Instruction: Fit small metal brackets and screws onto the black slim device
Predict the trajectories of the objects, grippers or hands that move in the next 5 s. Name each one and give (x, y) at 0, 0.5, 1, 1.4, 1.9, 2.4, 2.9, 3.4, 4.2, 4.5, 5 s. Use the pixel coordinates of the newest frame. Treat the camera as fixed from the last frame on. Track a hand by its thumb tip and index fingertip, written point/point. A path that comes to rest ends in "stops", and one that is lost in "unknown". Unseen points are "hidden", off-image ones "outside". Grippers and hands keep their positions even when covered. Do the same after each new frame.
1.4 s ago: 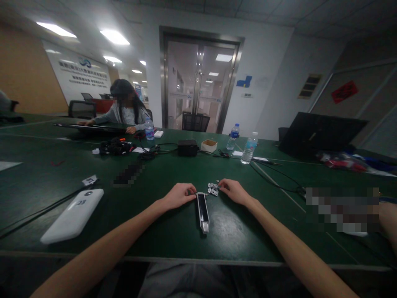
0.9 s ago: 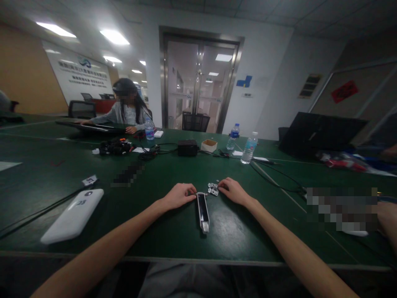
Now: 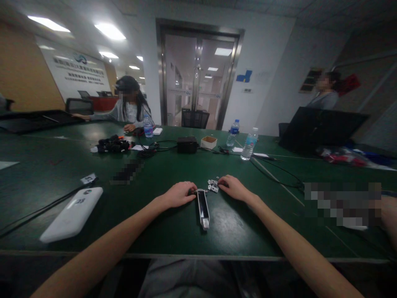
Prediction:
left hand: (196, 197)/(197, 193) (195, 197)/(197, 193) (194, 198)/(196, 194) (195, 198)/(196, 194) (195, 193)/(196, 193) (195, 192)/(196, 192) (196, 192)/(196, 188) (201, 194)/(202, 190) (192, 189)/(194, 186) (192, 193)/(192, 192) (193, 192)/(193, 192)
right hand: (220, 186)/(218, 185) (220, 186)/(218, 185) (222, 186)/(218, 186) (222, 186)/(219, 187) (220, 187)/(218, 189) (220, 187)/(218, 186) (216, 184)/(214, 176) (203, 192)/(203, 185) (208, 187)/(206, 186) (209, 191)/(208, 193) (209, 193)/(208, 194)

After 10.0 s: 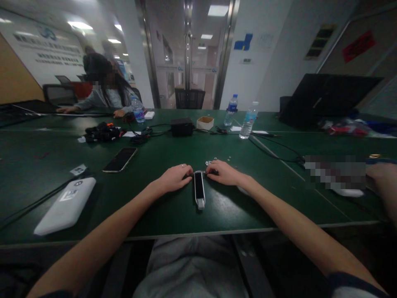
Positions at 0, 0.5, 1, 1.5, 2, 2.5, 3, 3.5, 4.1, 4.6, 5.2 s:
black slim device with silver frame: (199, 189) (200, 190) (199, 190) (199, 190) (199, 189) (199, 190) (199, 190) (212, 190) stops
left hand: (191, 178)/(192, 175) (189, 176)/(189, 175) (183, 174)/(184, 173) (180, 174)/(182, 174) (187, 170)/(187, 173) (189, 173)/(191, 173) (189, 174)/(191, 174) (192, 181)/(193, 181) (192, 180)/(195, 180) (195, 180)/(196, 179) (196, 180)/(196, 180)

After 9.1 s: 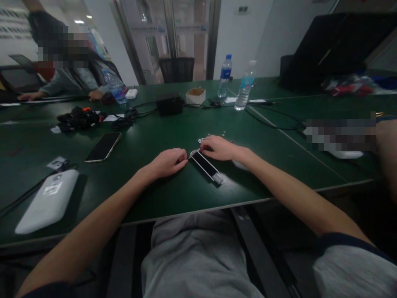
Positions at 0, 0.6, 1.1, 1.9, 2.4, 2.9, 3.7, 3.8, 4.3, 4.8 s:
black slim device with silver frame: (206, 166) (206, 167) (206, 167) (205, 168) (201, 169) (198, 170) stops
left hand: (186, 163)/(185, 163) (185, 160)/(186, 162) (184, 159)/(186, 160) (185, 162)/(186, 161) (185, 159)/(185, 157) (184, 156)/(185, 156) stops

